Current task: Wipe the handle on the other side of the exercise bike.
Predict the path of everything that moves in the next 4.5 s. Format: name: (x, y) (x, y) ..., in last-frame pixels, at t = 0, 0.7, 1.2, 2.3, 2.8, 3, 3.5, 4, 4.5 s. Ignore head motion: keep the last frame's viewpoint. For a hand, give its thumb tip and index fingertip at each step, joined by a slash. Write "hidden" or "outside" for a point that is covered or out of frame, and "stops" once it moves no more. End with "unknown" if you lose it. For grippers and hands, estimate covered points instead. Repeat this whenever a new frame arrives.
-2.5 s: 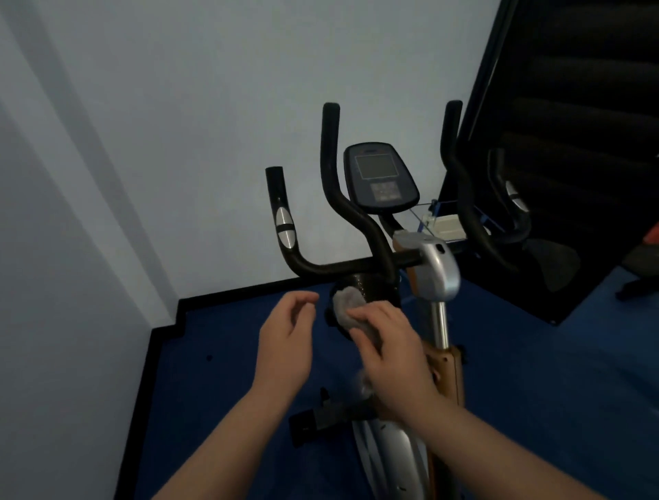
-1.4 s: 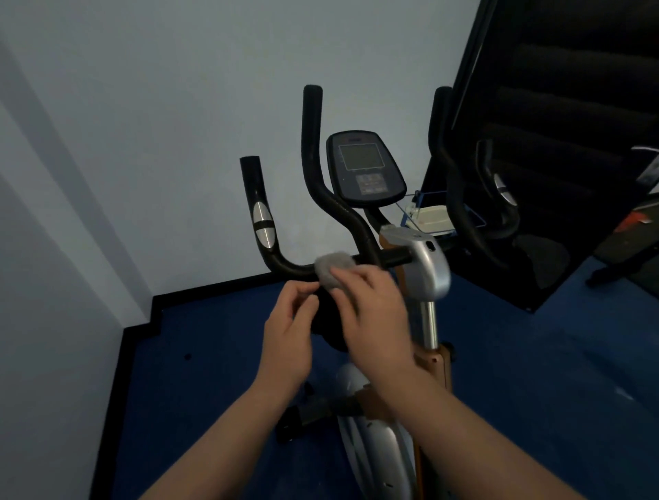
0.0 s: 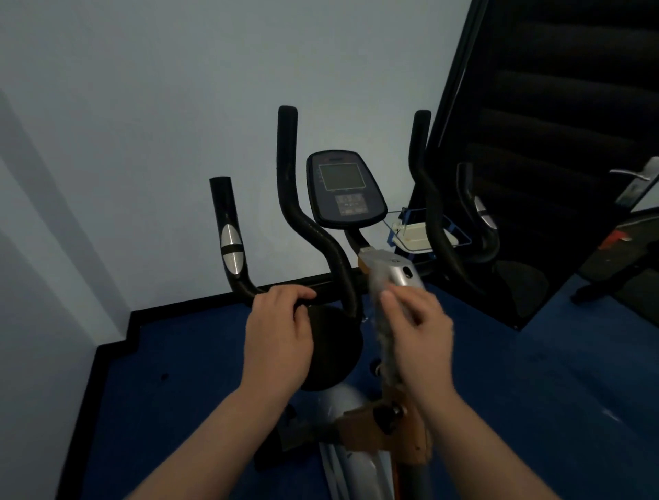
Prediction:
small gray cloth: (381, 301) (359, 296) (340, 253) (286, 182) (299, 90) (286, 110) (298, 164) (273, 121) hidden
left hand: (300, 305)/(317, 292) (298, 305)/(314, 294) (286, 290)/(297, 273) (236, 185)/(241, 173) (235, 184)/(239, 174) (234, 184)/(239, 175) stops
right hand: (383, 297)/(382, 283) (351, 313)/(354, 309) (335, 273)/(336, 268) (280, 196)/(283, 191) (291, 99)/(291, 88) (274, 110)/(269, 99) (291, 158)/(301, 143) (290, 157)/(273, 137) (275, 190)/(266, 190)

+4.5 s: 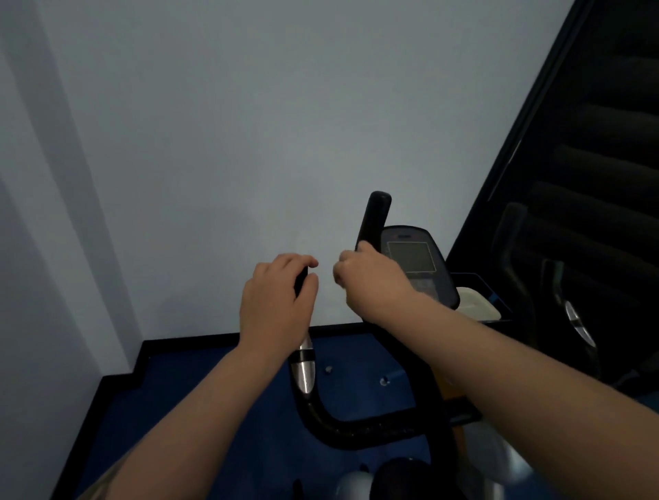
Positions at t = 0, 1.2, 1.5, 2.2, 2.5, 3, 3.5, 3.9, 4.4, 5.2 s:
small gray cloth: hidden (365, 283) (412, 362) (438, 384) (457, 447) (462, 399) (469, 417) (387, 411) (366, 413) (318, 427)
left hand: (311, 271)/(318, 261) (316, 277)/(318, 257) (377, 340)/(371, 302) (408, 423)/(406, 395) (404, 419)/(405, 398) (399, 417)/(404, 405) (397, 416)/(404, 404) (327, 434)/(353, 418) (309, 403)/(329, 387) (282, 360)/(306, 355)
right hand: (351, 279)/(339, 275) (379, 290)/(364, 274) (429, 377)/(413, 362) (443, 411)/(436, 385) (460, 479)/(455, 452) (466, 406)/(459, 389) (469, 410)/(456, 398) (419, 434)/(388, 407) (372, 436)/(365, 402) (311, 404)/(320, 379)

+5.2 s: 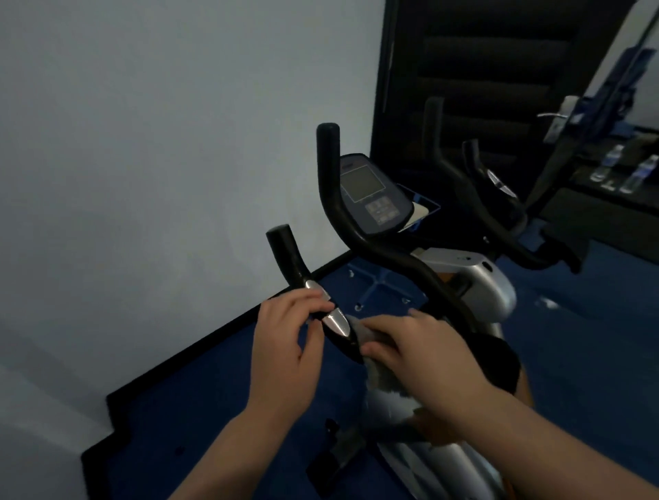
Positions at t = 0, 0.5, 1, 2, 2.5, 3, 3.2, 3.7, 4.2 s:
small gray cloth: (373, 356) (347, 312) (310, 289) (277, 275) (371, 321) (415, 309) (428, 316) (373, 323) (327, 303)
left hand: (317, 319)/(335, 304) (303, 306)/(322, 295) (263, 277)/(263, 241) (258, 237)/(267, 221) (326, 302)/(344, 298) (326, 302)/(343, 304) (327, 299)/(344, 302) (322, 298)/(343, 296) (267, 267)/(278, 231)
right hand: (358, 341)/(351, 319) (333, 341)/(347, 308) (310, 289)/(313, 258) (291, 239)/(294, 214) (379, 332)/(388, 298) (393, 317)/(433, 306) (411, 316)/(426, 317) (349, 335)/(384, 305) (316, 309)/(343, 289)

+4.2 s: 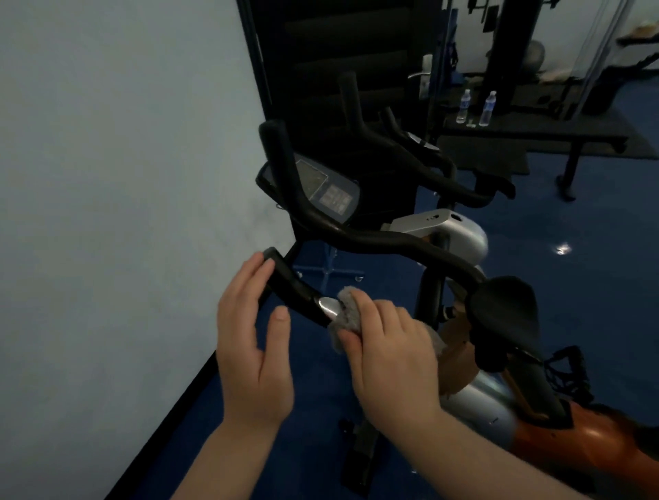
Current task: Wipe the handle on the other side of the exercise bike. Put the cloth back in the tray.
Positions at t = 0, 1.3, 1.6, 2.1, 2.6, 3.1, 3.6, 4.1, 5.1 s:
small gray cloth: (348, 314) (390, 323) (426, 324) outside outside outside outside outside outside
left hand: (276, 305)/(268, 259) (357, 343)/(367, 303) (414, 371)/(418, 325) outside outside outside outside outside outside
right hand: (344, 326)/(354, 293) (402, 356)/(399, 309) (420, 370)/(429, 320) outside outside outside outside outside outside

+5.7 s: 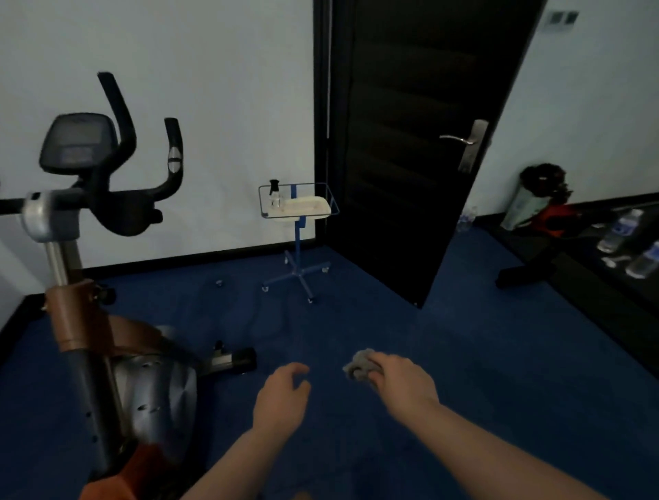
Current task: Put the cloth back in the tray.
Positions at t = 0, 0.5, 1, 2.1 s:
small gray cloth: (360, 365) (331, 265) (343, 218) (307, 192)
left hand: (302, 381)/(307, 365) (285, 279)/(287, 274) (302, 224)/(304, 222) (285, 189)/(286, 190)
right hand: (368, 367)/(360, 354) (335, 265)/(331, 260) (346, 215)/(342, 214) (310, 190)/(309, 191)

